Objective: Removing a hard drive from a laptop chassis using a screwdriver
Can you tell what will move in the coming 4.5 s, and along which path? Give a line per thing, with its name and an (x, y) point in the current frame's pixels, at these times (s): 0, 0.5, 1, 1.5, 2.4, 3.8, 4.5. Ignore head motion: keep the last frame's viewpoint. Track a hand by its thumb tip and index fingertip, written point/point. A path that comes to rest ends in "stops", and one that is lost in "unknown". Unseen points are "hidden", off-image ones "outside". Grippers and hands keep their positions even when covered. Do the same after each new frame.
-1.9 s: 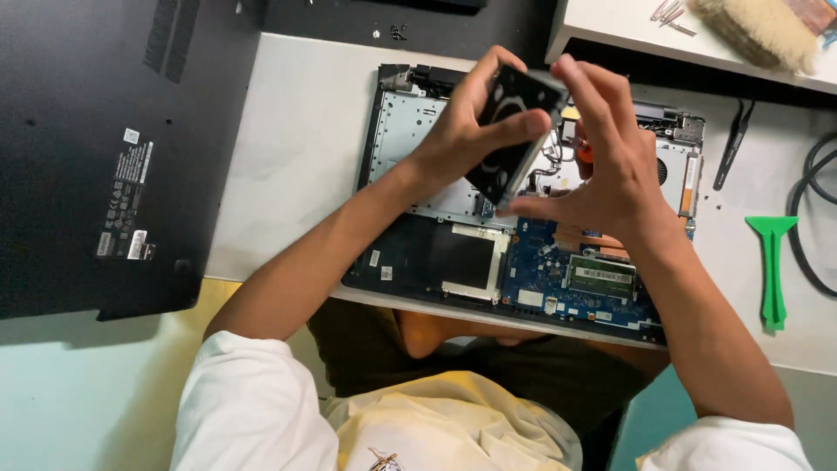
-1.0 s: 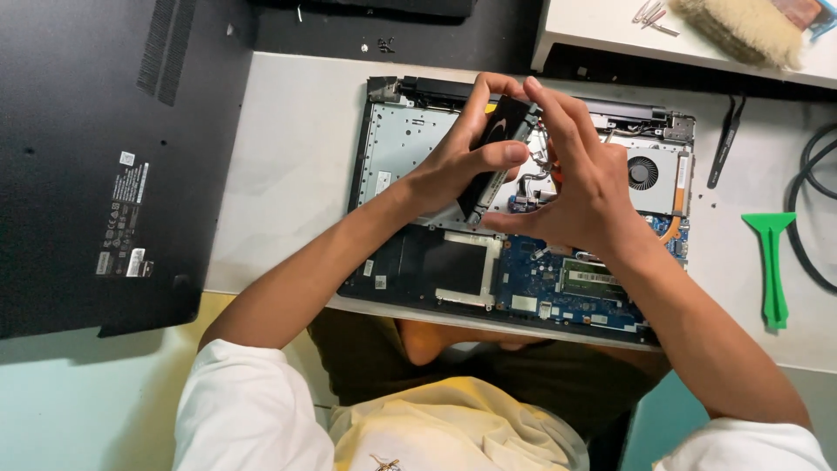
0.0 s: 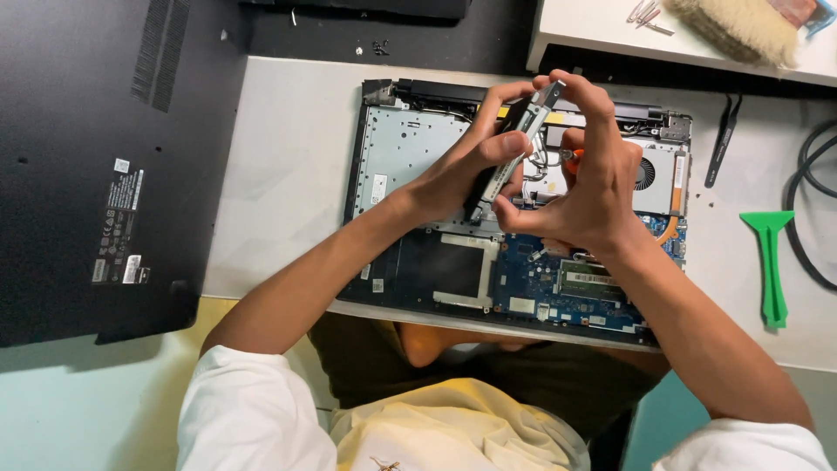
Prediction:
laptop hard drive: (521, 145) (525, 143) (555, 103) (521, 132) (535, 111) (526, 104) (518, 102)
black metal drive caddy: (498, 141) (447, 99) (315, 119) (307, 120) stops
orange and black screwdriver: (573, 161) (614, 160) (660, 144) (616, 144) (623, 132) (600, 166) (594, 172)
left hand: (521, 148)/(541, 94) (456, 73)/(478, 39) (357, 98)/(327, 80) (433, 103)/(476, 89) (500, 142)/(511, 108) (501, 126)/(492, 118) (469, 80)/(483, 118)
right hand: (495, 186)/(559, 86) (566, 139)/(559, 143) (591, 111)/(601, 122) (545, 144)/(564, 122) (558, 116)/(569, 106) (582, 115)/(579, 111) (575, 119)/(562, 110)

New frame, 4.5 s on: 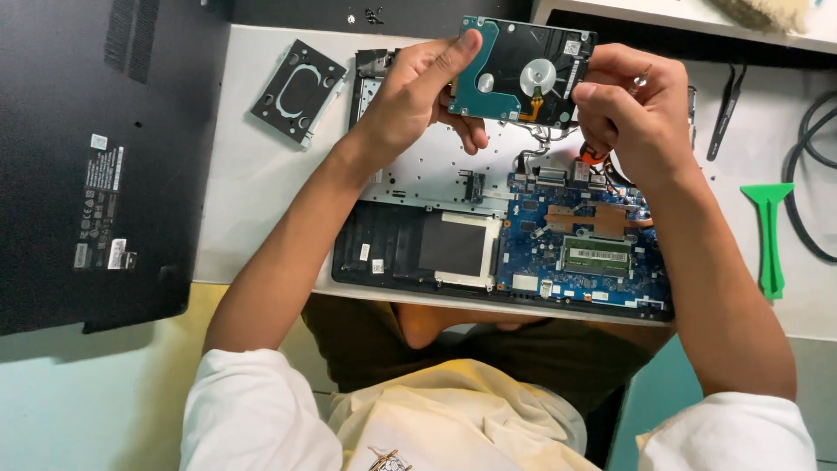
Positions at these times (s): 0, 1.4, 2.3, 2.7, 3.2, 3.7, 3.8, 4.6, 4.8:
laptop hard drive: (523, 72) (538, 80) (533, 77) stops
orange and black screwdriver: (599, 147) (616, 121) (604, 137) stops
left hand: (475, 45)/(486, 89) (490, 98)/(512, 25) (444, 42)/(525, 85) (449, 38)/(533, 88) (458, 42)/(533, 84) (488, 120)/(487, 125) (490, 119)/(485, 125) (504, 117)/(516, 103) (501, 99)/(508, 109)
right hand: (580, 90)/(566, 82) (604, 86)/(565, 43) (595, 53)/(580, 74) (597, 52)/(591, 103) (593, 54)/(584, 91) (596, 49)/(582, 73) (598, 49)/(583, 72) (598, 50)/(580, 65) (596, 53)/(576, 64)

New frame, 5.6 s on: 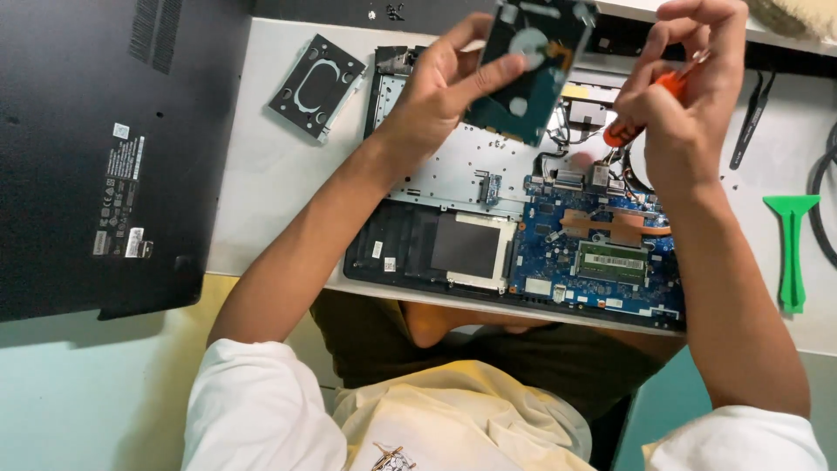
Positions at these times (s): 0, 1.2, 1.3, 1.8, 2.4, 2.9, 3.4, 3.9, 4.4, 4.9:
laptop hard drive: (528, 69) (460, 59) (462, 61) (458, 66) (468, 71) (475, 75) (488, 81) (469, 79) (457, 74) (458, 71)
orange and black screwdriver: (658, 94) (572, 122) (571, 126) (566, 133) (559, 134) (535, 130) (530, 141) (576, 124) (579, 114) (558, 118)
left hand: (511, 67)/(518, 38) (411, 14)/(514, 52) (410, 15)/(513, 56) (450, 22)/(501, 64) (472, 38)/(503, 78) (495, 112)/(518, 44) (498, 146)/(523, 67) (472, 81)/(513, 36) (445, 29)/(521, 52) (442, 21)/(501, 35)
right hand: (636, 93)/(664, 30) (552, 135)/(575, 90) (556, 140)/(574, 105) (550, 142)/(550, 117) (545, 141)/(540, 119) (529, 135)/(513, 128) (519, 147)/(511, 128) (567, 110)/(587, 91) (563, 119)/(587, 94) (562, 130)/(560, 137)

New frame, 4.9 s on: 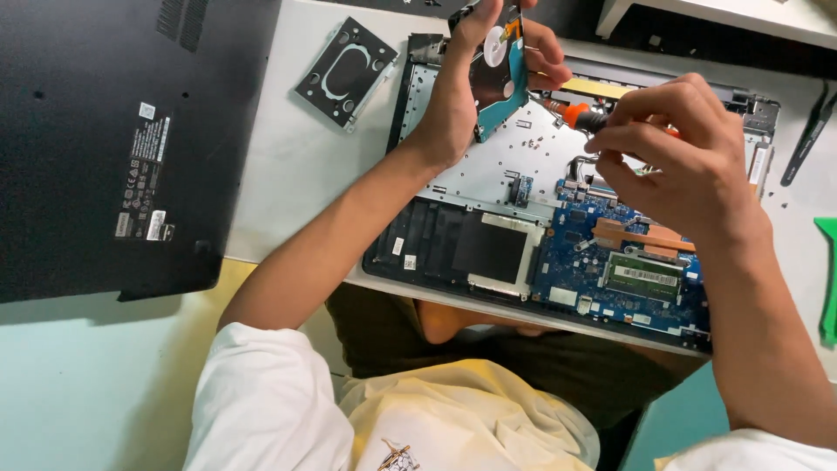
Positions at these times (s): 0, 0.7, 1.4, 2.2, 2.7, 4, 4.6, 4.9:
laptop hard drive: (497, 68) (507, 78) (522, 76) (518, 89) (509, 86) (494, 75) stops
orange and black screwdriver: (596, 122) (626, 114) (607, 117) (606, 132) (604, 113) (583, 146) (579, 154) (577, 156)
left hand: (487, 14)/(547, 31) (498, 17)/(560, 42) (545, 113)/(574, 52) (535, 114)/(579, 47) (520, 81)/(566, 38) (471, 28)/(549, 11) (474, 27)/(577, 27) (475, 30)/(551, 14)
right hand: (599, 134)/(597, 142) (614, 119)/(625, 92) (604, 113)/(597, 106) (584, 135)/(600, 98) (595, 117)/(605, 91) (577, 158)/(577, 131) (571, 166)/(571, 142) (568, 167)/(566, 144)

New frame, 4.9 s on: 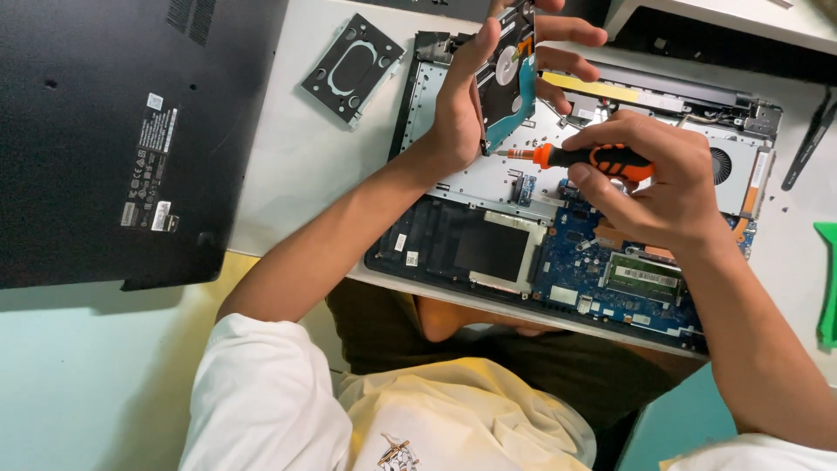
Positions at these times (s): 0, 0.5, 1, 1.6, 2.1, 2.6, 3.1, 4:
orange and black screwdriver: (583, 158) (578, 161) (574, 160) (571, 163) (566, 167) (544, 174) (571, 164) (583, 149)
left hand: (486, 30)/(562, 16) (493, 36)/(556, 25) (485, 29)/(558, 69) (485, 29)/(553, 72) (517, 71)/(551, 35) (520, 60)/(544, 32) (500, 28)/(534, 21) (474, 1)/(540, 24)
right hand: (574, 169)/(572, 146) (564, 173)/(565, 151) (565, 171)/(566, 150) (560, 175)/(558, 161) (555, 179)/(548, 145) (550, 181)/(538, 157) (559, 171)/(569, 148) (570, 167)/(584, 129)

